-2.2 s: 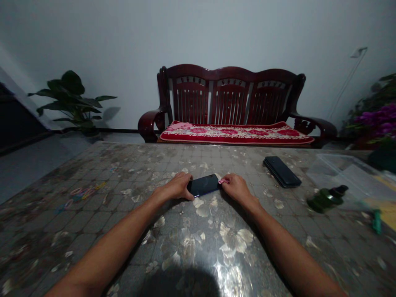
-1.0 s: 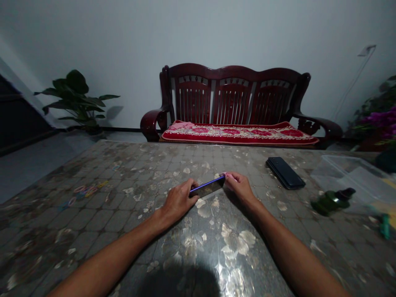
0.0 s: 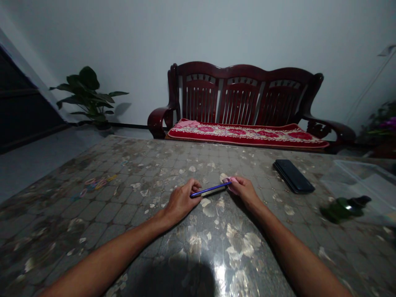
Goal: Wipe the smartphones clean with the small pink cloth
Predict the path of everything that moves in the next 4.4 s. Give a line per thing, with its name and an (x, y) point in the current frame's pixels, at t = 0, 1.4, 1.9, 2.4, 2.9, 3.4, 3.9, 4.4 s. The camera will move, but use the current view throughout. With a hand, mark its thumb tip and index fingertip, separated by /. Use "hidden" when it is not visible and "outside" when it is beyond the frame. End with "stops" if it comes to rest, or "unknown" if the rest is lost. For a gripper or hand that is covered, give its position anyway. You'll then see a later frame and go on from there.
purple smartphone: (210, 190) (207, 183) (218, 171) (216, 171) (210, 176) (210, 181) (210, 184) (210, 186)
small pink cloth: (230, 181) (223, 186) (234, 180) (227, 181) (219, 185) (218, 188) (212, 192) (210, 192)
left hand: (198, 198)/(199, 189) (199, 182)/(200, 180) (215, 165)/(205, 153) (224, 172)/(218, 171) (218, 175)/(213, 173) (216, 181)/(216, 175) (207, 183)/(221, 179) (202, 181)/(220, 179)
right hand: (228, 178)/(228, 185) (225, 192)/(218, 186) (233, 182)/(228, 183) (228, 187)/(223, 183) (222, 192)/(215, 186) (222, 192)/(214, 186) (218, 198)/(210, 190) (215, 198)/(207, 190)

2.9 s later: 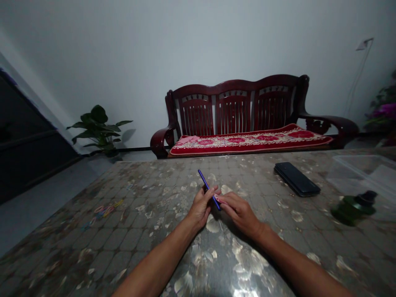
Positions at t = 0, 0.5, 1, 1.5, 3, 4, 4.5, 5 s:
purple smartphone: (209, 190) (209, 195) (209, 197) (208, 200) (209, 205) (210, 204) (213, 208) (215, 207)
small pink cloth: (217, 198) (216, 201) (211, 206) (209, 206) (206, 197) (209, 191) (209, 191) (220, 179)
left hand: (215, 188)/(212, 186) (214, 194)/(215, 187) (204, 197)/(220, 191) (199, 195)/(219, 191) (206, 192)/(210, 192) (203, 200)/(214, 197) (211, 208)/(222, 199) (219, 220)/(228, 197)
right hand: (222, 205)/(213, 200) (221, 205)/(211, 200) (218, 211)/(208, 204) (214, 212)/(205, 205) (211, 202)/(205, 198) (215, 193)/(209, 191) (216, 192)/(208, 189) (225, 180)/(217, 182)

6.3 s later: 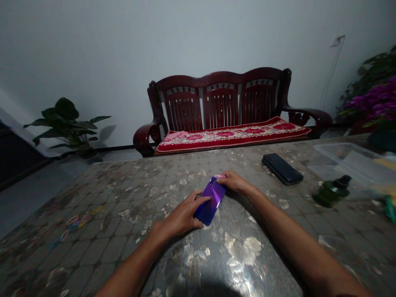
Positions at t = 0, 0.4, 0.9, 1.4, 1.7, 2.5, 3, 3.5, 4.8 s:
small pink cloth: (220, 177) (214, 177) (210, 181) (208, 183) (211, 179) (213, 175) (213, 192) (213, 188) (210, 191)
left hand: (203, 227)/(211, 199) (204, 224)/(210, 202) (205, 227)/(210, 205) (206, 228)/(209, 206) (206, 228)/(210, 206) (207, 226)/(210, 207) (213, 222)/(214, 209) (212, 223)/(217, 217) (213, 222)/(217, 219)
right hand: (215, 182)/(220, 184) (210, 179)/(214, 185) (209, 181)/(211, 184) (207, 185)/(210, 185) (211, 178)/(212, 181) (213, 171)/(213, 177) (217, 191)/(212, 195) (219, 190)/(213, 193) (215, 192)/(210, 196)

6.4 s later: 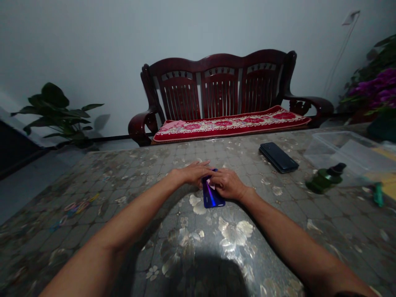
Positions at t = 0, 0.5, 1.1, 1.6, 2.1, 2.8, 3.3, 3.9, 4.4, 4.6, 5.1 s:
purple smartphone: (213, 189) (213, 190) (210, 190) (208, 190) (202, 183) (204, 184) (209, 192) (214, 189) stops
small pink cloth: (210, 183) (210, 188) (210, 190) (211, 193) (213, 178) (213, 172) (216, 170) (213, 174) (214, 171) (210, 178) (207, 183)
left hand: (201, 188)/(217, 176) (202, 185)/(217, 177) (200, 181)/(216, 175) (197, 183)/(213, 174) (189, 187)/(195, 176) (202, 194)/(196, 180) (201, 213)/(209, 197) (207, 207)/(212, 198) (209, 206)/(212, 199) stops
right hand: (214, 184)/(212, 188) (214, 189)/(212, 193) (214, 191)/(211, 194) (215, 191)/(211, 196) (220, 179)/(212, 179) (217, 175)/(212, 174) (219, 172)/(214, 171) (219, 177)/(212, 177) (219, 173)/(212, 174) (216, 179)/(210, 181) (213, 183)/(207, 186)

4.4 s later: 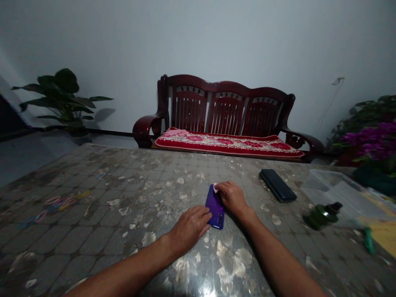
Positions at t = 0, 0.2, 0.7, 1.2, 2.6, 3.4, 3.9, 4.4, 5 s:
purple smartphone: (215, 207) (215, 208) (215, 207) (215, 206) (210, 200) (209, 197) (207, 193) stops
small pink cloth: (216, 188) (212, 195) (208, 199) (222, 189) (208, 193) (206, 181) (207, 181) (208, 181) (209, 177)
left hand: (207, 225)/(212, 218) (208, 225)/(212, 220) (209, 222)/(213, 220) (209, 221)/(213, 220) (206, 219)/(207, 216) (205, 213)/(208, 212) (197, 207)/(205, 206) (212, 211)/(207, 195) (206, 205)/(203, 193)
right hand: (221, 191)/(214, 190) (218, 197)/(211, 198) (215, 201)/(208, 202) (226, 192)/(220, 192) (215, 192)/(207, 193) (213, 182)/(205, 183) (213, 183)/(205, 184) (212, 184)/(206, 184) (214, 180)/(207, 179)

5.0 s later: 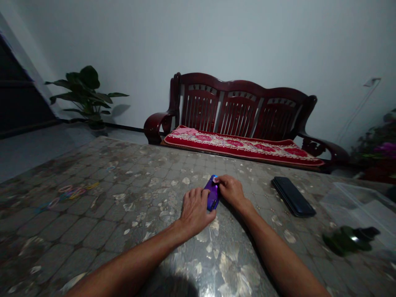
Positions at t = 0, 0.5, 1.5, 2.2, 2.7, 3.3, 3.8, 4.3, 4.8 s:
small pink cloth: (216, 180) (219, 183) (218, 181) (213, 184) (220, 184) (221, 185) (219, 188) (213, 190) (208, 191)
left hand: (211, 209)/(209, 196) (197, 205)/(205, 196) (197, 199)/(199, 191) (195, 199)/(200, 184) (195, 199)/(201, 179) (195, 198)/(199, 183) (195, 198)/(199, 183) (195, 199)/(200, 185) (196, 200)/(202, 188)
right hand: (221, 183)/(214, 181) (224, 185)/(217, 186) (221, 183)/(216, 184) (217, 187)/(213, 188) (222, 187)/(219, 187) (225, 189)/(219, 189) (223, 192)/(217, 193) (219, 194)/(213, 195) (214, 196)/(209, 196)

